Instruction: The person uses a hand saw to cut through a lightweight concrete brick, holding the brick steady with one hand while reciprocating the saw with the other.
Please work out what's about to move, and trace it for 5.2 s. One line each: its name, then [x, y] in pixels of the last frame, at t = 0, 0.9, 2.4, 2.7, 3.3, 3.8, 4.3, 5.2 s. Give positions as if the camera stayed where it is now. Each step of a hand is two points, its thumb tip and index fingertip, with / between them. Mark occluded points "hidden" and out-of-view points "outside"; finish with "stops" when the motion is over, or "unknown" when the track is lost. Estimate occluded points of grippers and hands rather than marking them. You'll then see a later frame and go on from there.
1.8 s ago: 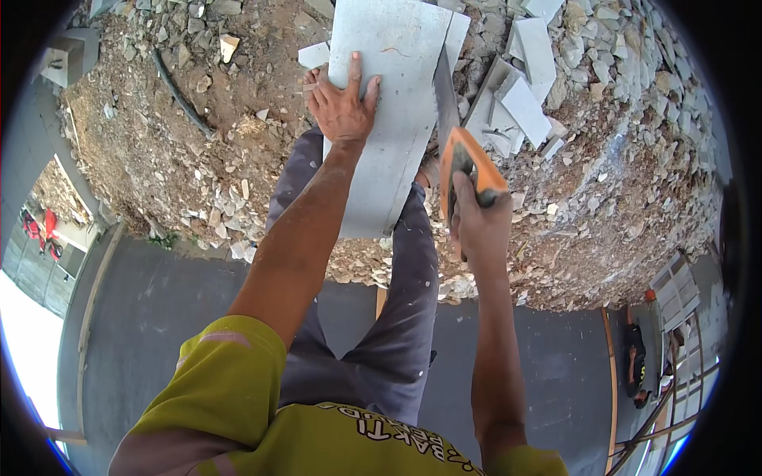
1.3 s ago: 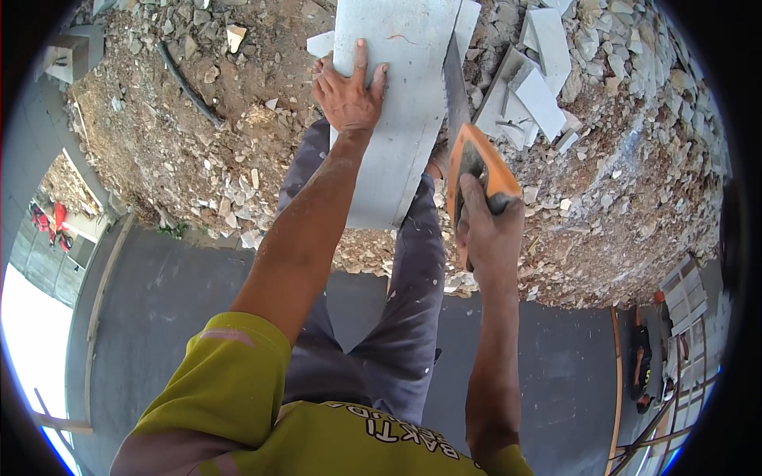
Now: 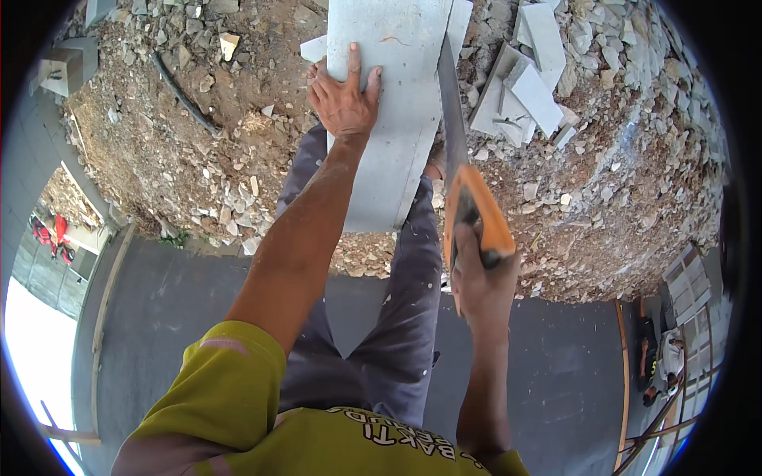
hand saw with orange handle: [460, 169] [468, 223] [481, 111] [488, 119] [463, 208] [461, 215] [480, 147] [470, 133]
light grey concrete brick: [386, 105] [393, 108] [405, 108] [414, 109] [392, 99] [393, 108] [410, 117] [401, 112]
left hand: [387, 71]/[364, 45] [384, 70]/[360, 42] [398, 71]/[375, 42] [401, 68]/[379, 38] [381, 73]/[359, 45] [386, 68]/[362, 40] [393, 67]/[367, 37] [394, 69]/[371, 40]
right hand: [468, 217]/[470, 221] [461, 273]/[457, 270] [483, 161]/[486, 181] [481, 176]/[481, 186] [459, 268]/[452, 294] [457, 274]/[452, 293] [460, 207]/[458, 224] [467, 167]/[463, 187]

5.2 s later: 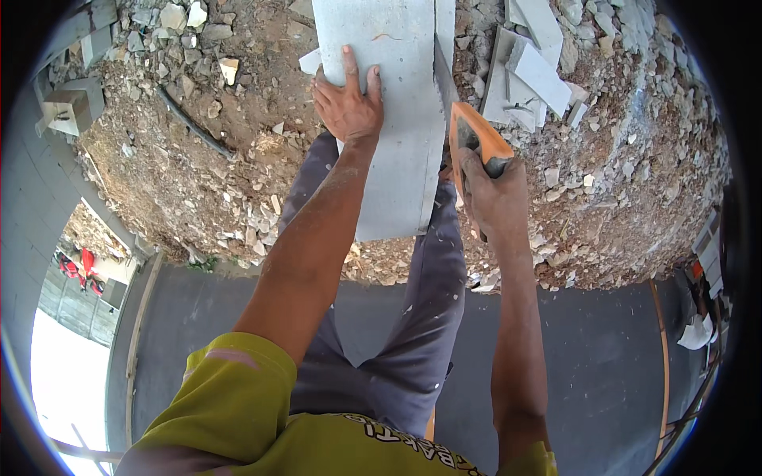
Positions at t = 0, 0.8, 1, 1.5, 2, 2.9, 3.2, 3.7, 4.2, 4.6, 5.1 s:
hand saw with orange handle: [458, 114] [470, 117] [481, 125] [455, 114] [454, 111] [458, 158] [456, 94] [456, 169] [470, 193] [473, 163] [473, 95]
light grey concrete brick: [391, 109] [383, 89] [376, 79] [383, 87] [388, 102] [381, 111] [395, 108] [379, 107] [387, 107] stops
left hand: [375, 69]/[345, 45] [355, 71]/[337, 49] [350, 77]/[334, 53] [352, 73]/[341, 49] [376, 66]/[345, 42] [369, 67]/[339, 44] [382, 64]/[353, 40] [367, 70]/[338, 47] stops
right hand: [462, 149]/[463, 170] [490, 181]/[503, 180] [477, 195]/[500, 180] [471, 173]/[488, 176] [466, 148]/[467, 159] [473, 202]/[468, 189] [469, 138]/[468, 149] [469, 203]/[467, 215] [479, 232]/[475, 248] [507, 234]/[478, 237] [487, 140]/[475, 137]

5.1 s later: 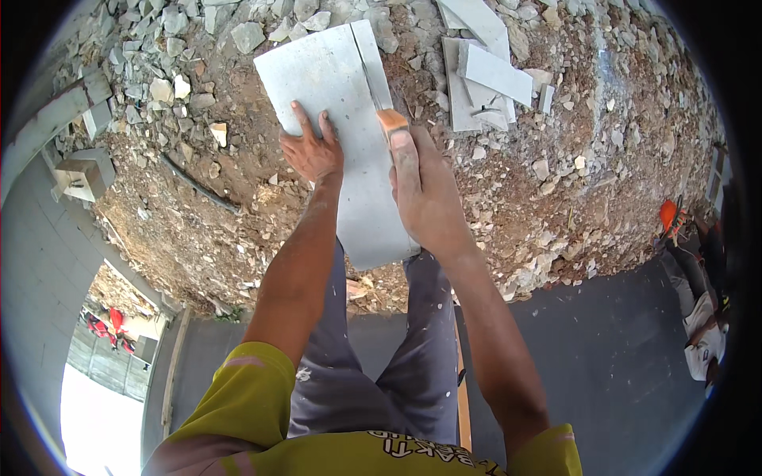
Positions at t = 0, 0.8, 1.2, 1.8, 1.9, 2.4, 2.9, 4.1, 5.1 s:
hand saw with orange handle: [388, 117] [384, 128] [383, 149] [395, 198] [393, 136] [384, 149] [401, 221] [383, 147] [404, 229]
light grey concrete brick: [351, 140] [330, 133] [323, 131] [339, 148] [357, 150] [352, 150] [340, 153] [345, 146] [336, 144]
left hand: [326, 111]/[294, 99] [320, 118]/[286, 108] [310, 114]/[274, 105] [314, 114]/[280, 103] [327, 112]/[293, 98] [327, 111]/[294, 97] [317, 113]/[284, 100] [322, 110]/[289, 96] [319, 117]/[298, 43]
right hand: [406, 153]/[406, 152] [399, 182]/[399, 182] [404, 216]/[402, 201] [429, 254]/[411, 249] [419, 187]/[406, 193] [432, 190]/[412, 195] [453, 278]/[428, 269] [421, 182]/[403, 184] [427, 299]/[418, 294]

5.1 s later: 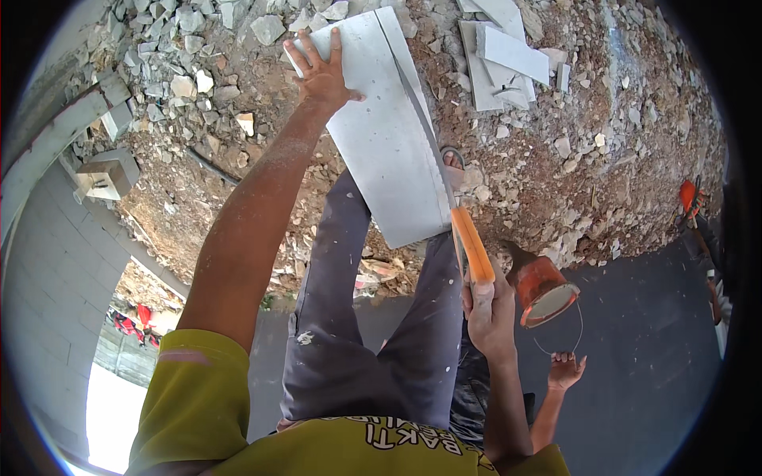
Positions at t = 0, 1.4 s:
hand saw with orange handle: [450, 198] [479, 198]
left hand: [361, 100]/[337, 31] [342, 105]/[311, 35]

